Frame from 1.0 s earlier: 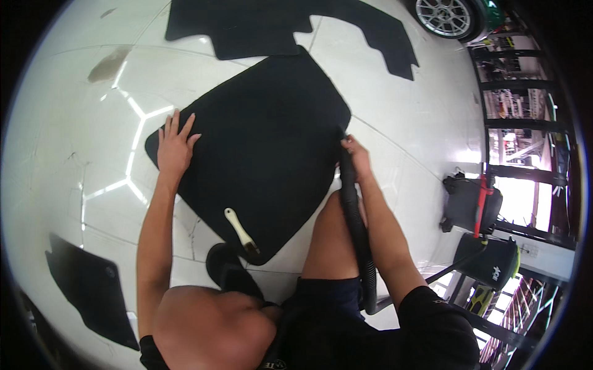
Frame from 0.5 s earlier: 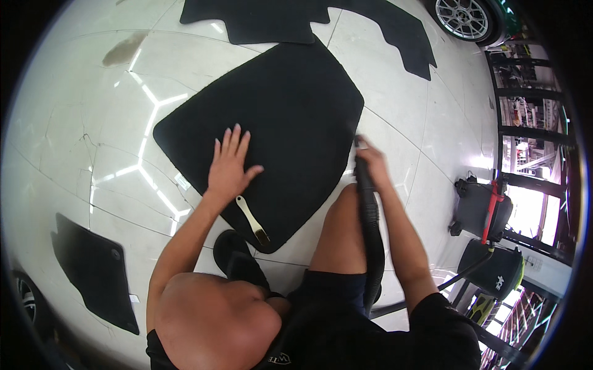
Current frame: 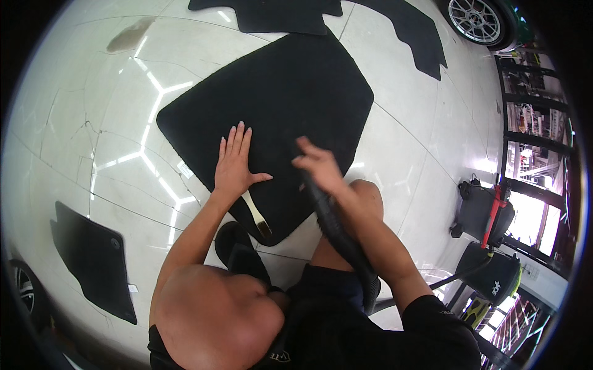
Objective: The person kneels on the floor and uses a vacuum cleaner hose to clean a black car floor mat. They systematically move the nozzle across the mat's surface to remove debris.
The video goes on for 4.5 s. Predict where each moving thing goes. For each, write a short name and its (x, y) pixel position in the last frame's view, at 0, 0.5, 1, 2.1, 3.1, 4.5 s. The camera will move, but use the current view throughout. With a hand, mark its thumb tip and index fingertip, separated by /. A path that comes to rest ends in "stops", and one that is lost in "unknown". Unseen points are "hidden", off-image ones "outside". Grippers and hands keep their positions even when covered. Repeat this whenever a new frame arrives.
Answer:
black vacuum hose with nozzle: (326, 215) (325, 209) (300, 220) (321, 200) (339, 193) (344, 168)
right hand: (294, 162)/(298, 137) (287, 154)/(291, 128) (269, 159)/(274, 129) (285, 145)/(288, 130) (307, 135)/(312, 118) (293, 112)/(293, 98)

